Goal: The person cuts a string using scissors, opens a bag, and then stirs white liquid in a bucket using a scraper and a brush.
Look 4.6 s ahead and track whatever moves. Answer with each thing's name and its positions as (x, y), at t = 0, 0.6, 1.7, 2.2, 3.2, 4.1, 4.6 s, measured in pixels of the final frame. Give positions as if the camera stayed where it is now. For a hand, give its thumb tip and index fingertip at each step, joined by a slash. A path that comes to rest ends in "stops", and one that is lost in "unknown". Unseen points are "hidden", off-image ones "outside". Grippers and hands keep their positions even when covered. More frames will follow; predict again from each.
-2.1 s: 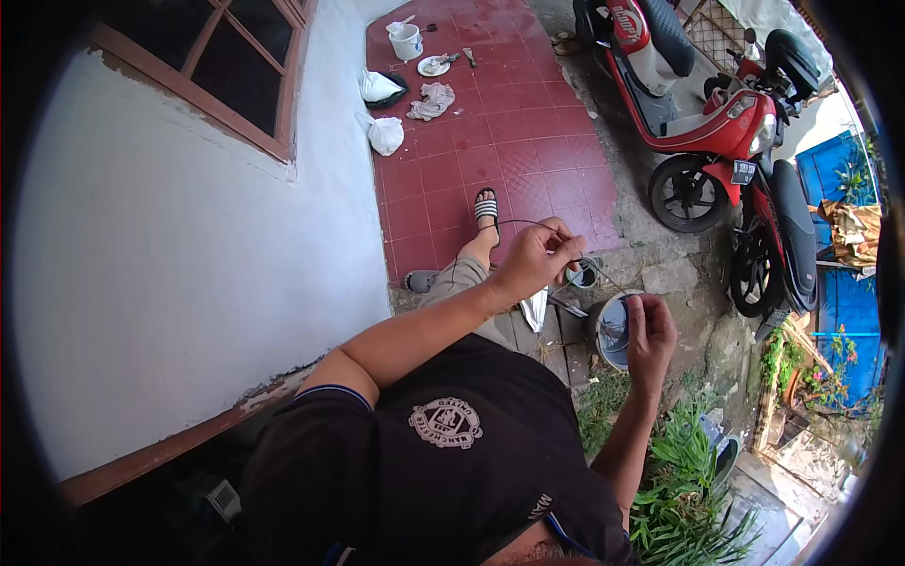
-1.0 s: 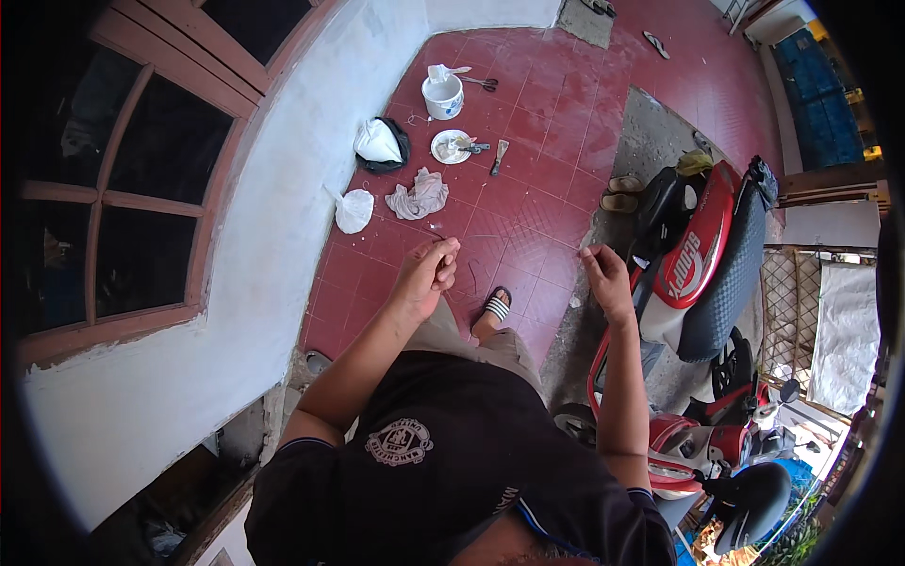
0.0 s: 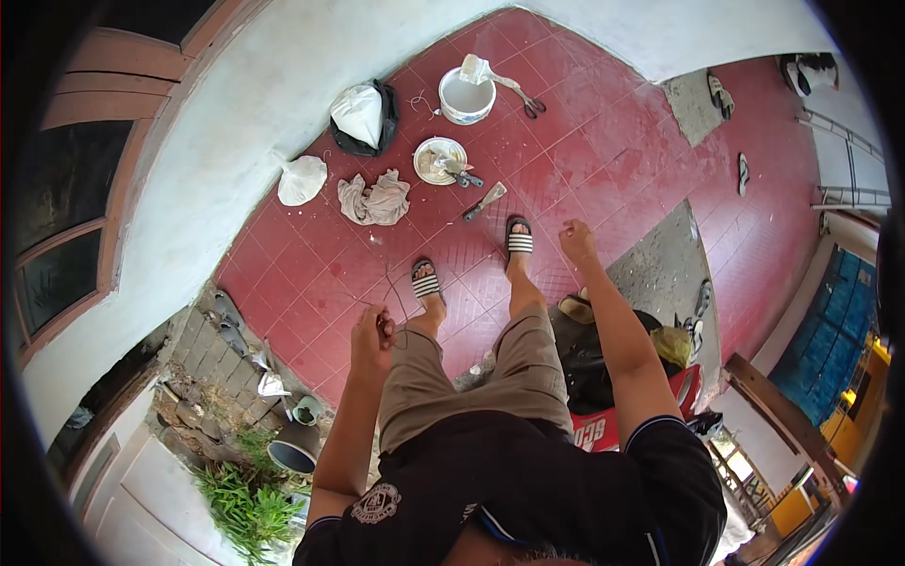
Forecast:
long dark string: (385, 300) (406, 261) (426, 206) (422, 210) (416, 208) (430, 209) (419, 211)
black-handled scissors: (529, 103) (529, 103) (500, 174) (434, 227) (418, 224) (421, 211) (420, 206)
left hand: (379, 305)/(380, 310) (407, 260)/(409, 263) (407, 201)/(418, 200) (397, 204)/(408, 205) (381, 200)/(386, 180) (396, 197)/(409, 191) (385, 200)/(398, 196)
right hand: (563, 232)/(565, 225) (542, 127)/(547, 119) (523, 180)/(520, 173) (460, 237)/(449, 223) (441, 235)/(431, 219) (432, 215)/(429, 205) (427, 217)/(425, 201)

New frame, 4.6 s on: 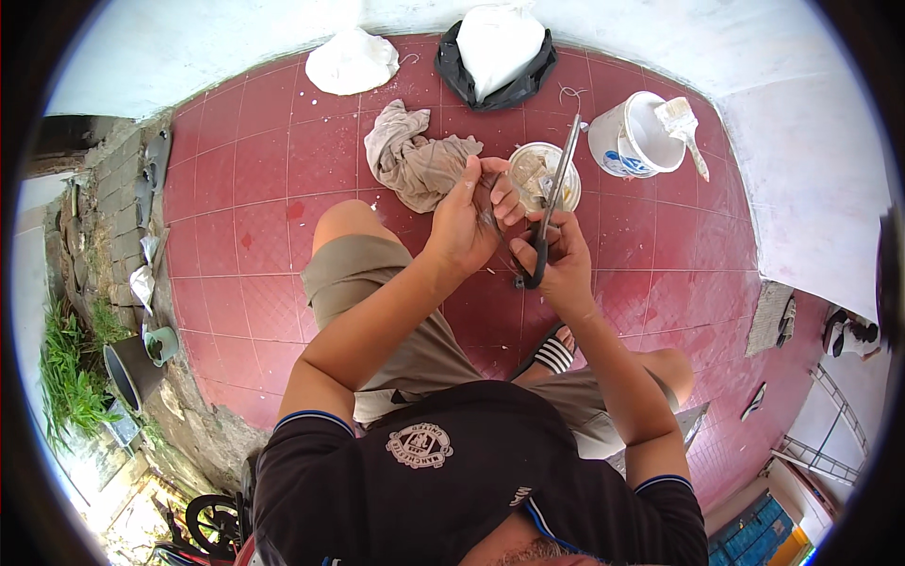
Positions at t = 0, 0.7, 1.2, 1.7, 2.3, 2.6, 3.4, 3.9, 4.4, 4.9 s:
long dark string: (491, 224) (435, 225) (134, 105) (121, 106) (243, 142) (258, 140) stops
short piece of dark string: hidden hidden (645, 195) (653, 191) (631, 190) (643, 193) (674, 202) (589, 143) (604, 83) (571, 30)
black-handled scissors: (546, 219) (593, 196) (664, 204) (680, 201) (655, 198) (647, 198) (704, 204) (668, 257) (675, 255) (675, 255)
left hand: (469, 157)/(502, 169) (370, 140)/(420, 142) unknown
right hand: (516, 247)/(530, 217) (551, 216)/(571, 188) (629, 213)/(648, 191) (645, 211)/(662, 191) (626, 210)/(641, 190) (616, 214)/(632, 193) (687, 206)/(700, 198) (659, 264)/(667, 269) (696, 224)/(694, 225) (593, 35)/(597, 40)

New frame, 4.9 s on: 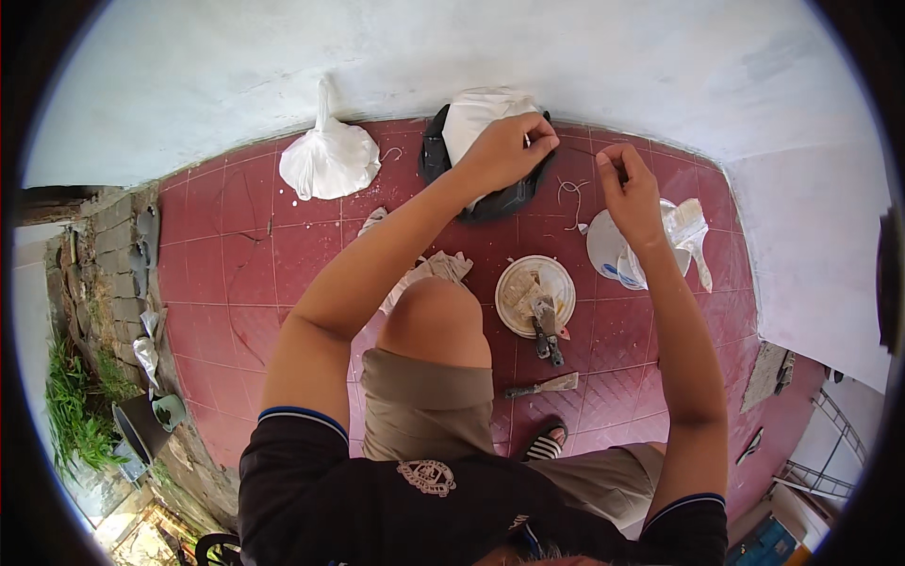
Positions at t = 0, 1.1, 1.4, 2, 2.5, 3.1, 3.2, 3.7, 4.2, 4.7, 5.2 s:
short piece of dark string: (575, 146) (527, 112) (519, 113) (511, 118) (512, 115) (517, 114) (516, 112) (524, 110) (529, 108) (523, 112) (517, 116)
large white plastic sack: (481, 120) (499, 151) (497, 156) (488, 157) (490, 154) (496, 154) (497, 154) (499, 152) (502, 149) (474, 133) (489, 136)
left hand: (556, 143)/(550, 141) (525, 110)/(501, 104) (521, 98)/(500, 109) (512, 96)/(499, 112) (512, 96)/(502, 112) (513, 97)/(498, 104) (512, 97)/(499, 100) (511, 96)/(506, 97) (517, 115)/(516, 107) (513, 125)/(513, 122) (514, 110)/(514, 118)
right hand: (601, 155)/(606, 158) (528, 112)/(531, 111) (520, 118)/(523, 116) (504, 130)/(507, 124) (499, 130)/(503, 132) (523, 123)/(526, 128) (524, 123)/(528, 129) (542, 114)/(548, 118) (536, 99)/(549, 113) (504, 102)/(507, 104) (504, 97)/(513, 95)

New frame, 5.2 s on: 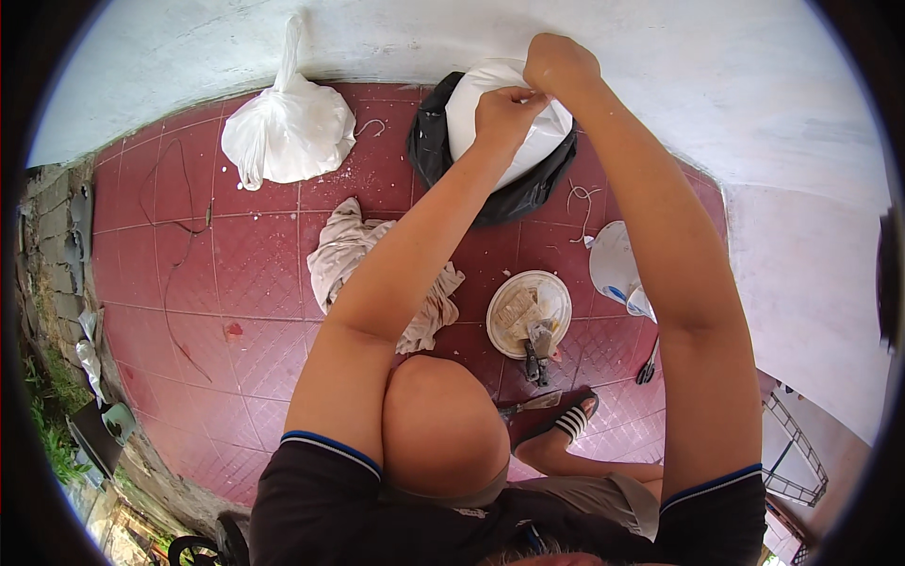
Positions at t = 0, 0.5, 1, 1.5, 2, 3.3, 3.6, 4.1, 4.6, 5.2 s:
short piece of dark string: (547, 103) (539, 107) (546, 105) (546, 100) (554, 91) (547, 62) (552, 58) (556, 55) (561, 78) (558, 83)
large white plastic sack: (502, 120) (507, 131) (506, 141) (512, 139) (509, 139) (520, 136) stops
left hand: (544, 96)/(540, 104) (541, 96)/(545, 102) (535, 100)/(527, 91) (525, 84)/(519, 81) (539, 76)/(532, 67) (554, 74)/(549, 65) (560, 80)/(555, 70) (560, 75)/(553, 70) (557, 79)/(547, 71) (554, 77)/(542, 72)
right hand: (535, 77)/(544, 77) (552, 117)/(550, 112) (552, 123)/(554, 128) (559, 119)/(564, 127) (578, 87)/(582, 88) (559, 67)/(555, 64) (562, 69)/(556, 66) (568, 70)/(565, 61) (565, 91)/(563, 87) (568, 98)/(564, 86)

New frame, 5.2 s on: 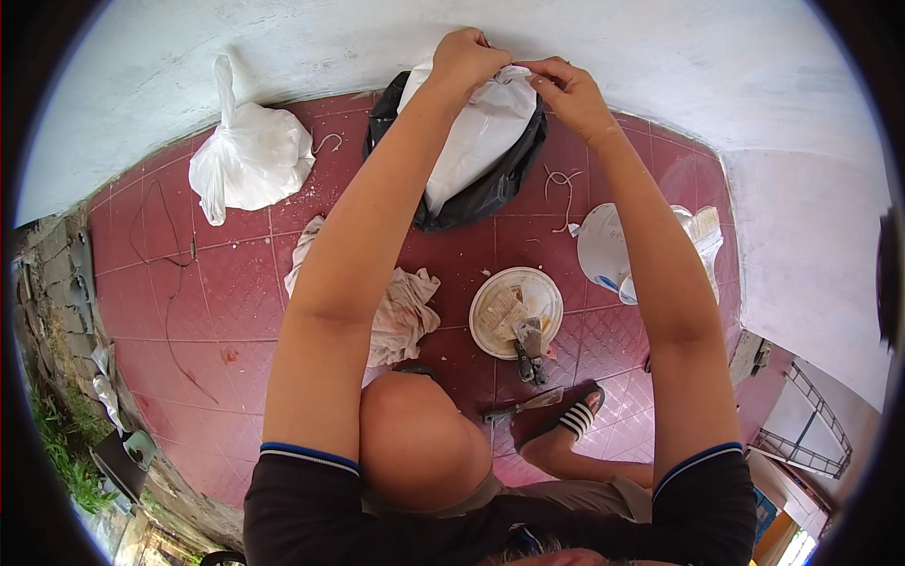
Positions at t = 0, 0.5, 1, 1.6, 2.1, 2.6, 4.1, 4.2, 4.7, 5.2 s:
left hand: (507, 59)/(494, 55) (508, 60)/(493, 57) (512, 63)/(498, 59) (514, 66)/(505, 64) (506, 71)/(501, 62) (501, 64)/(505, 55) (474, 63)/(470, 58) (474, 63)/(468, 58) (491, 57)/(460, 65) (487, 51)/(468, 57)
right hand: (524, 78)/(520, 67) (524, 83)/(518, 73) (515, 84)/(512, 74) (511, 75)/(516, 70) (520, 80)/(515, 70) (522, 64)/(513, 61) (526, 78)/(533, 84) (528, 76)/(527, 90) stops

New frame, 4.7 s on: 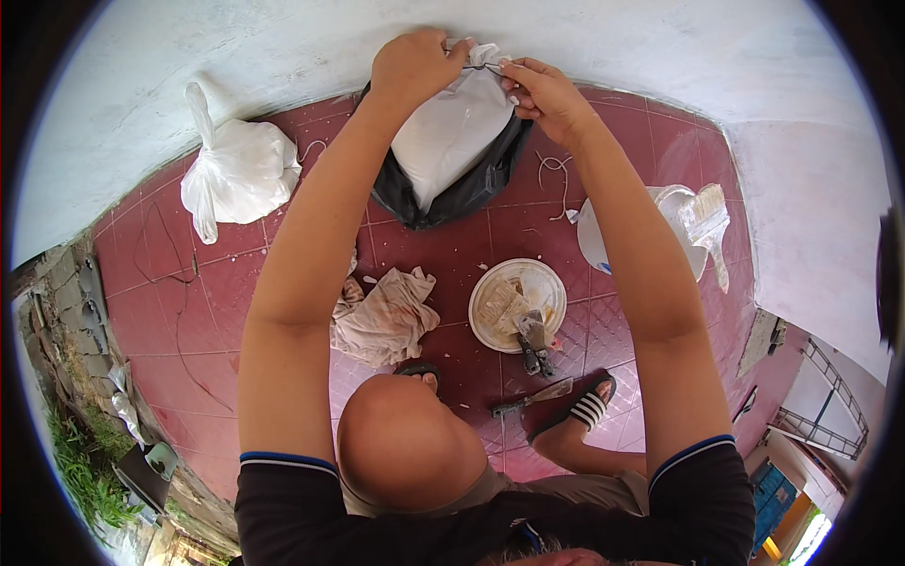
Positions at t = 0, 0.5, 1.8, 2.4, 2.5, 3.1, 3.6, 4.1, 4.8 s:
beige rag: (383, 313) (383, 313) (383, 313) (325, 316) (327, 321) (302, 362) outside hidden (162, 511)
left hand: (466, 46)/(436, 58) (462, 40)/(443, 48) (333, 117)/(329, 140) (343, 326)/(323, 312) (339, 322)/(315, 302) (303, 288)/(295, 262) outside/(285, 523) unknown
right hand: (502, 62)/(503, 74) (499, 67)/(505, 80) (592, 124)/(561, 129) (365, 319)/(362, 292) (358, 315)/(358, 295) (302, 268)/(320, 263) (337, 549)/(293, 489) outside (128, 418)/(145, 388)

